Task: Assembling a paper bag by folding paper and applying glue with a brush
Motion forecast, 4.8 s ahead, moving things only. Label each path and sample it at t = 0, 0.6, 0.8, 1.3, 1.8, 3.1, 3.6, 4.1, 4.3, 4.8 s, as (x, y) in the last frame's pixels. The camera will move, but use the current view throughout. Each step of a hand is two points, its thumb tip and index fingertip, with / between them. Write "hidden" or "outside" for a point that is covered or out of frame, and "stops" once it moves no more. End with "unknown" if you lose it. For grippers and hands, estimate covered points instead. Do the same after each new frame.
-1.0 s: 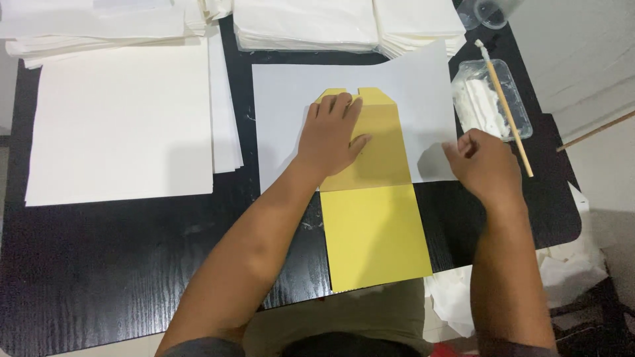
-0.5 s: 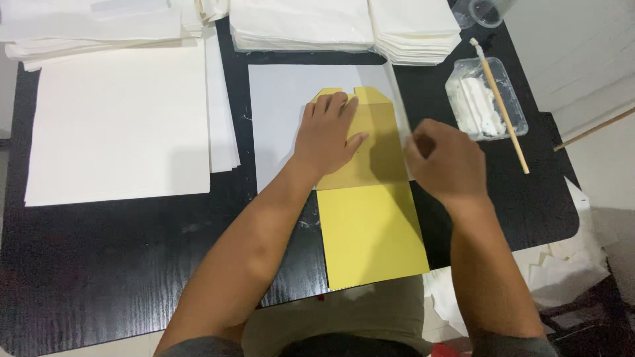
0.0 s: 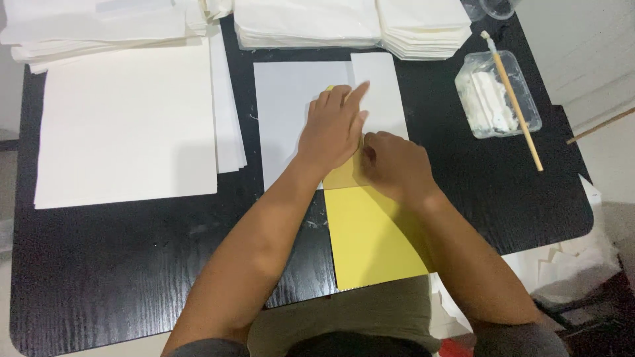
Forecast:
white paper sheet: (357, 79) (361, 92) (366, 112) (370, 115) (375, 118) (376, 115) (378, 124) stops
left hand: (360, 115)/(364, 84) (379, 142)/(394, 119) (403, 181)/(416, 159) (411, 193)/(418, 161) (415, 204)/(423, 163) (410, 192)/(404, 165) (324, 180)/(311, 139) (323, 184)/(313, 143) (322, 184)/(312, 143) (326, 196)/(314, 150)
right hand: (363, 155)/(369, 158) (395, 229)/(430, 180) (400, 226)/(431, 181) (409, 227)/(431, 192) (415, 233)/(424, 205) (408, 222)/(419, 184) (408, 225)/(416, 188) (391, 229)/(395, 187) (381, 231)/(390, 185) (386, 233)/(389, 188)

